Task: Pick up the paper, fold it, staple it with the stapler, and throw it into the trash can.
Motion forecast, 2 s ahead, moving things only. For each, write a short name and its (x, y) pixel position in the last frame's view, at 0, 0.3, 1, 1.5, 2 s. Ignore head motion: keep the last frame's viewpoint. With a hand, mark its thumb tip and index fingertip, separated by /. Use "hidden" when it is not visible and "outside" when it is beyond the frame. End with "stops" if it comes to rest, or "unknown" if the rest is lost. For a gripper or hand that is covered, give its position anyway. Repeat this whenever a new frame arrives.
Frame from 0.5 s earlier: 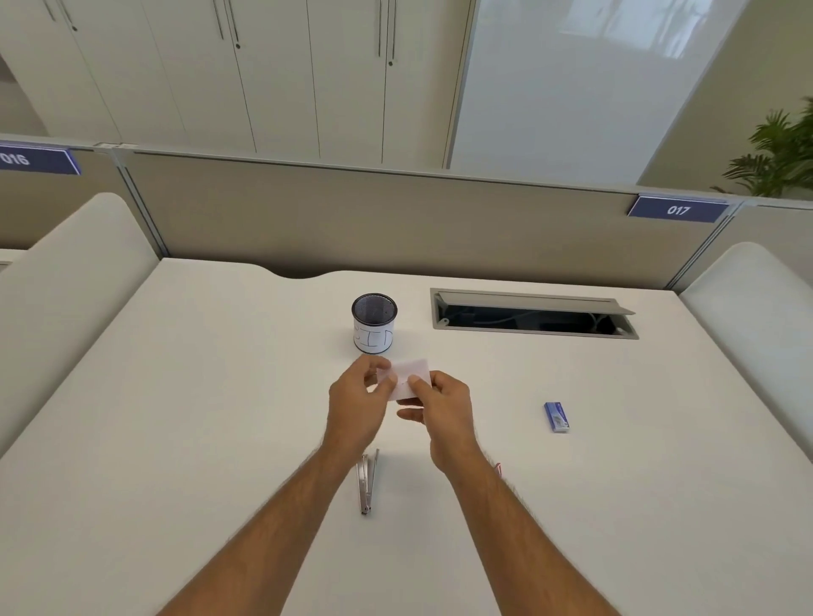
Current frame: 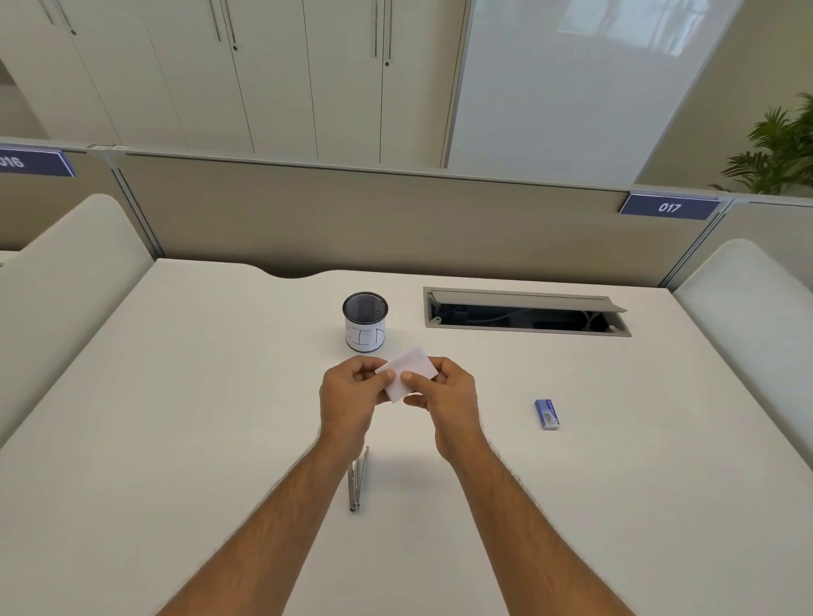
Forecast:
small folded white paper: (408, 372) (407, 374) (391, 318) (367, 298) (359, 306)
left hand: (388, 375)/(386, 369) (388, 375)/(385, 368) (353, 350)/(357, 344) (342, 347)/(349, 340) (347, 348)/(354, 343)
right hand: (405, 375)/(412, 366) (423, 370)/(414, 371) (411, 323)/(406, 318) (381, 302)/(375, 308) (374, 298)/(369, 301)

